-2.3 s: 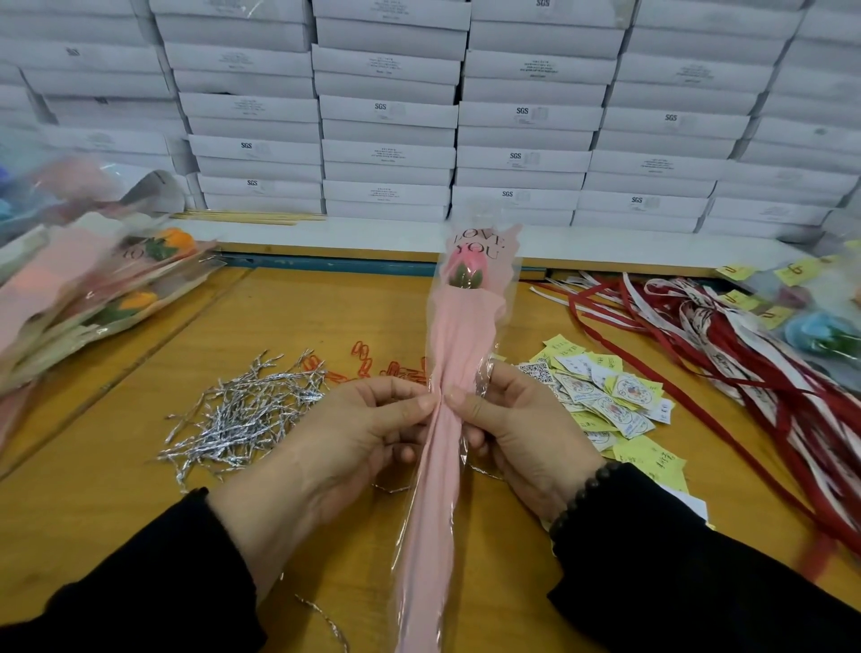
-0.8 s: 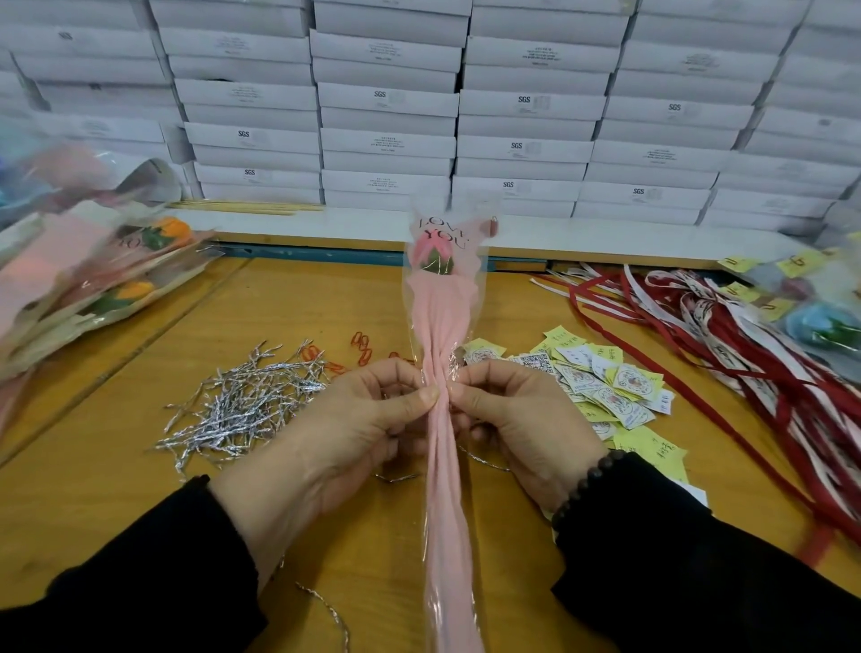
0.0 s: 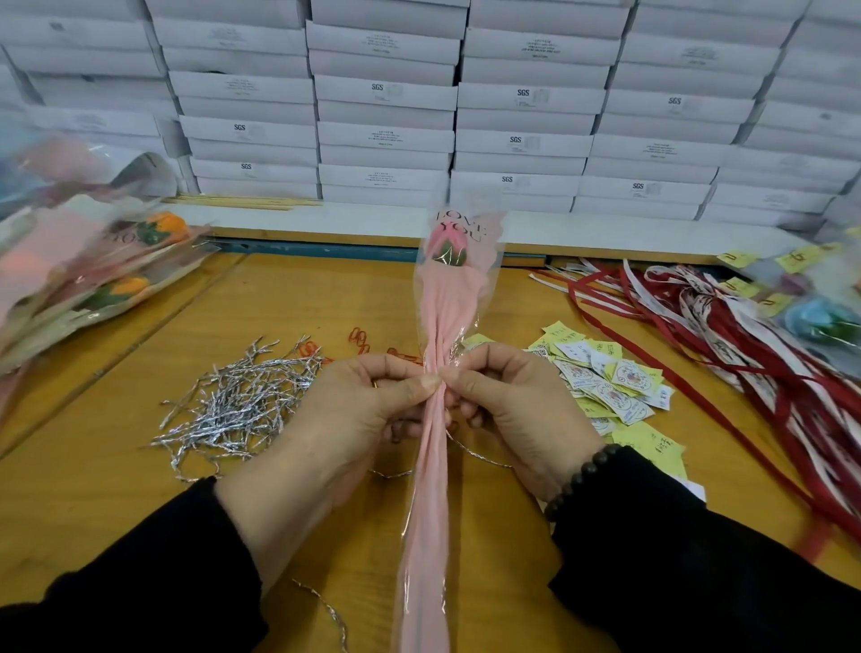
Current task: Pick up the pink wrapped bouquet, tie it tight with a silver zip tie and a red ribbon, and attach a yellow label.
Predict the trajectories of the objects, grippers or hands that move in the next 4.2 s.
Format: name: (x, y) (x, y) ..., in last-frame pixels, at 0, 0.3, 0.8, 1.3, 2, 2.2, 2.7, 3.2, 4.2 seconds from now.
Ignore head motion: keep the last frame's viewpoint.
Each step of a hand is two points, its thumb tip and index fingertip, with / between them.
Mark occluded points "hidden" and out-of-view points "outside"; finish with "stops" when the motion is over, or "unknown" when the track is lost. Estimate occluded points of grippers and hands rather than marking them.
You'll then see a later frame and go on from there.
pink wrapped rose bouquet: (436, 393) (442, 389) (408, 392) (404, 390) (431, 399) (429, 399) (421, 381) (430, 386) (426, 390)
silver twist tie: (476, 455) (476, 455) (475, 454) (458, 417) (430, 372) (432, 372) (433, 359) (435, 361) (435, 371)
left hand: (444, 384)/(442, 384) (445, 376)/(450, 378) (420, 380)/(413, 378) (417, 369)/(413, 368) (444, 374)/(443, 377) (440, 369)/(448, 382) (428, 356)/(441, 371) (442, 363)/(451, 373) (428, 362)/(433, 368)
right hand: (435, 371)/(447, 378) (440, 368)/(455, 376) (449, 429)/(457, 423) (472, 411)/(472, 421) (447, 368)/(425, 370) (442, 368)/(420, 366) (439, 375)/(447, 364) (440, 369)/(446, 369) (436, 382)/(441, 375)

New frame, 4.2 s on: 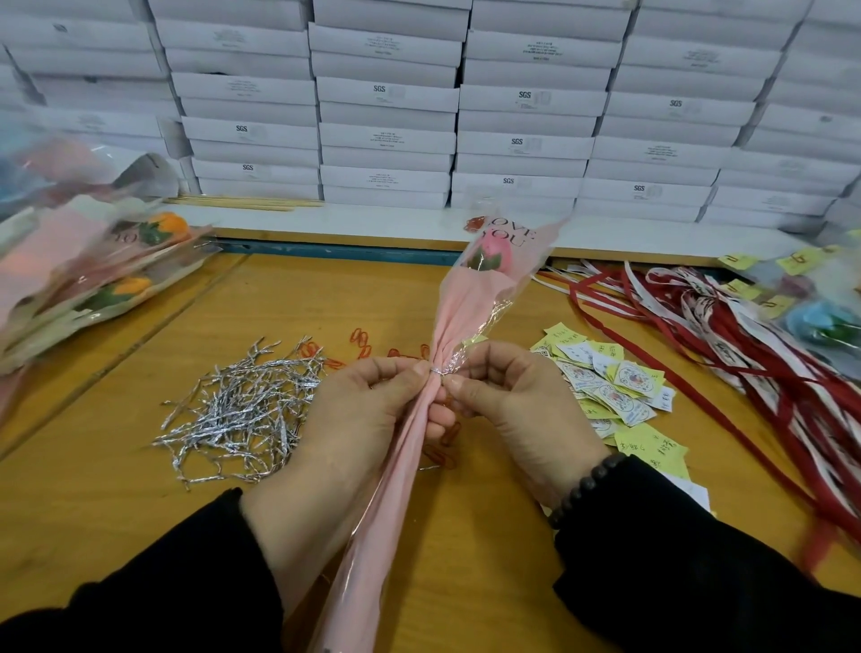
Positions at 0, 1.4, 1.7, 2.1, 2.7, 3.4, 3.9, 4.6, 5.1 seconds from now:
left hand: (431, 362)/(435, 369) (431, 355)/(435, 393) (424, 348)/(427, 388) (430, 353)/(434, 391) (445, 355)/(453, 369) (433, 356)/(442, 378) (438, 359)/(448, 377) (434, 355)/(447, 372) (436, 362)/(437, 374)
right hand: (439, 382)/(444, 376) (466, 342)/(465, 351) (428, 392)/(434, 371) (450, 374)/(445, 375) (448, 367)/(450, 386) (438, 366)/(435, 369) (446, 361)/(477, 356) (440, 371)/(431, 365) (430, 388)/(434, 388)

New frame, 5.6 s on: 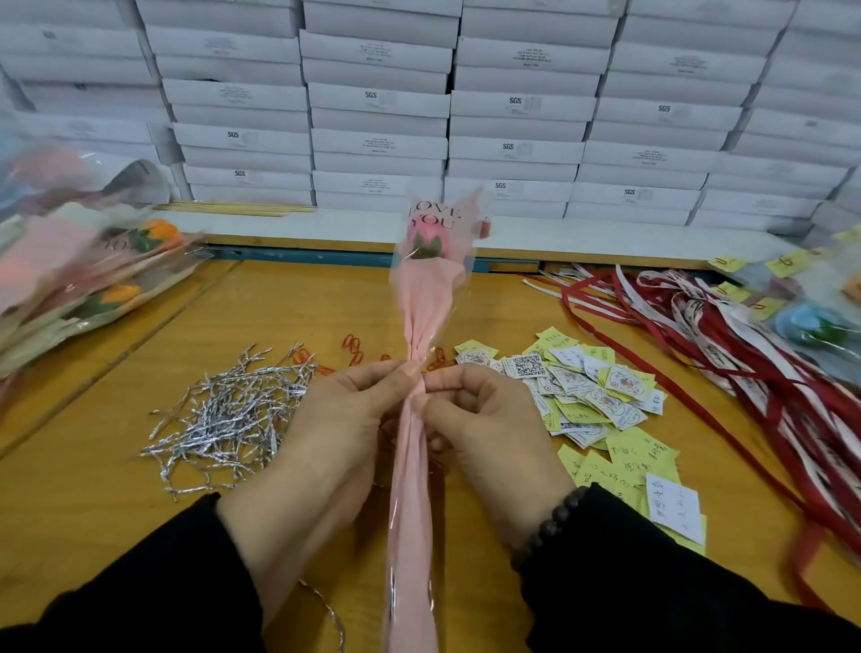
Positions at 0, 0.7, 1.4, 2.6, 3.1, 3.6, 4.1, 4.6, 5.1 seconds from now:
pink wrapped rose bouquet: (414, 390) (399, 383) (397, 384) (442, 394) (449, 395) (447, 407) (441, 439) (448, 423) (461, 404)
silver twist tie: (418, 378) (403, 372) hidden (448, 383) (450, 384) (447, 402) (441, 436) (448, 419) (463, 397)
red ribbon: (686, 401) (686, 401) (690, 382) (472, 403) (467, 393) (428, 386) (432, 408) (434, 408) (436, 391)
left hand: (426, 372)/(433, 372) (406, 361)/(414, 374) (405, 361)/(415, 374) (452, 382)/(433, 381) (415, 349)/(456, 400) (426, 361)/(421, 367) (435, 377)/(430, 395) (439, 375)/(430, 387) (476, 422)/(461, 442)
right hand: (411, 400)/(402, 391) (512, 342)/(513, 352) (678, 353)/(676, 359) (435, 369)/(447, 396) (441, 369)/(450, 395) (435, 389)/(453, 417) (432, 427)/(428, 410) (434, 400)/(439, 388) (453, 383)/(466, 361)

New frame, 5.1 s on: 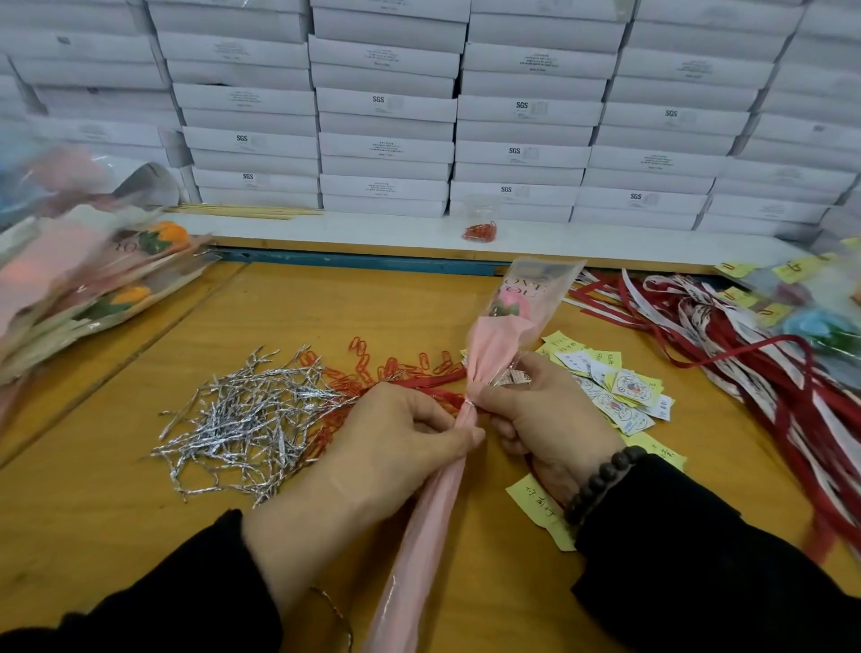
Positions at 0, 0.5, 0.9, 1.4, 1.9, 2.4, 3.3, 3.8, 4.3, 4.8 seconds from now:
pink wrapped rose bouquet: (468, 408) (457, 409) (448, 428) (448, 440) (436, 457) (436, 457) (431, 460) (451, 456) stops
silver twist tie: (470, 401) (457, 403) (448, 425) (448, 438) hidden hidden hidden (451, 456) stops
red ribbon: (444, 394) (421, 379) (430, 379) (442, 392) (460, 453) (460, 427) (459, 377) (455, 412) (451, 420) (450, 413)
left hand: (484, 426)/(468, 445) (441, 378)/(448, 405) (449, 387)/(438, 399) (458, 404)/(452, 422) (453, 421)/(454, 444) (451, 415)/(465, 415) (462, 438)/(443, 293) (441, 413)/(455, 329) (435, 422)/(450, 405) (338, 345)/(354, 340)
right hand: (460, 386)/(473, 365) (444, 389)/(455, 366) (432, 407)/(435, 389) (443, 415)/(436, 408) (484, 427)/(486, 431) (481, 368)/(480, 371) (441, 392)/(433, 403) (447, 386)/(446, 387) (448, 390)/(451, 394) (450, 389)/(453, 398)

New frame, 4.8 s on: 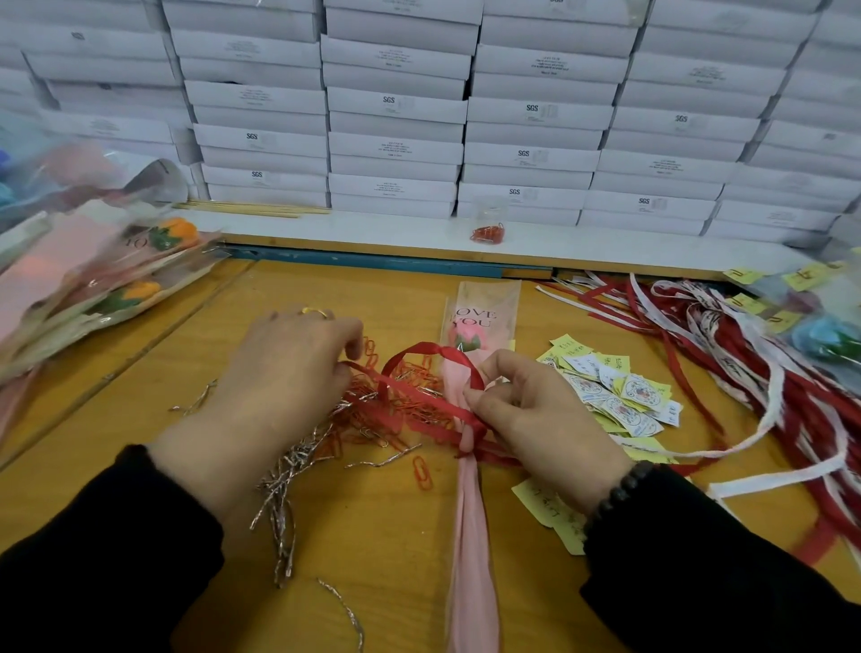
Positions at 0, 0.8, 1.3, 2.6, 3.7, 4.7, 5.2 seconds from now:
red ribbon: (460, 415) (475, 429) (468, 430) (475, 423) (459, 424) (466, 399) (480, 452)
left hand: (348, 344)/(365, 340) (479, 422)/(472, 387) (459, 407)/(463, 415) (457, 410)/(458, 422) (461, 409)/(477, 415) (454, 410)/(460, 424) (428, 441)/(424, 448)
right hand: (460, 391)/(464, 400) (459, 379)/(464, 386) (460, 368)/(469, 384) (627, 335)/(616, 326) (464, 414)/(462, 411) (494, 400)/(502, 409) (560, 450)/(572, 457)

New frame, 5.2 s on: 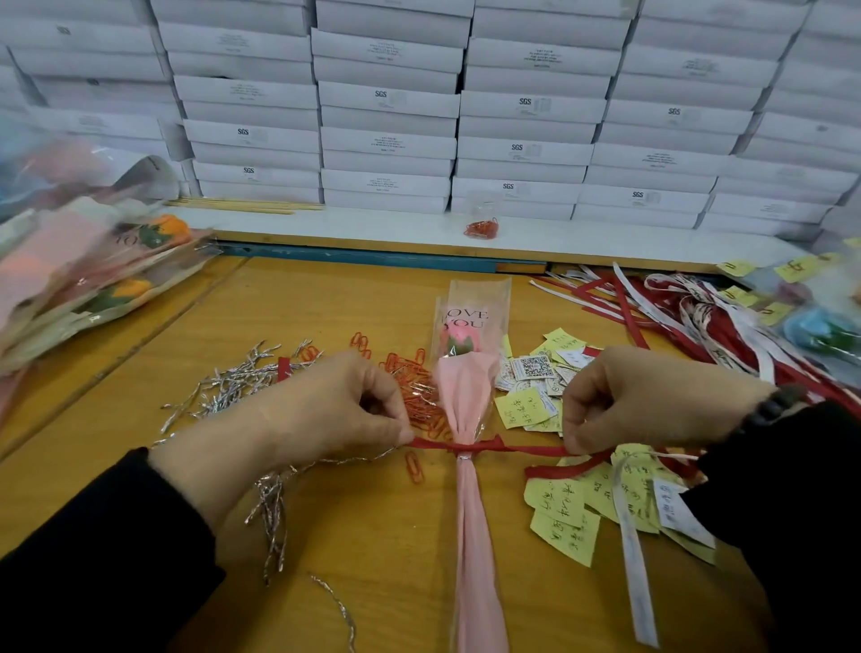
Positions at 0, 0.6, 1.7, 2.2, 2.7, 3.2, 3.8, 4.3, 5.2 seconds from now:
pink wrapped rose bouquet: (464, 455) (479, 456) (460, 423) (470, 399) (442, 401) (439, 415) (425, 417) (430, 430) (447, 430)
silver twist tie: (464, 458) (478, 460) (458, 423) (469, 398) hidden hidden hidden hidden hidden
red ribbon: (472, 446) (479, 453) (458, 416) (468, 391) (443, 396) (435, 386) (428, 397) (434, 396) (442, 413)
left hand: (420, 435)/(416, 442) (390, 437)/(381, 418) (438, 410)/(429, 420) (448, 395)/(444, 416) (401, 345)/(403, 353) (447, 361)/(420, 423) (430, 364)/(421, 416) (452, 391)/(432, 428) (424, 409)/(421, 415)
right hand: (552, 443)/(563, 449) (540, 422)/(544, 412) (468, 422)/(471, 426) (478, 396)/(481, 402) (447, 417)/(454, 422) (440, 425)/(445, 429) (456, 380)/(424, 384) (439, 405)/(413, 384) (454, 399)/(459, 408)

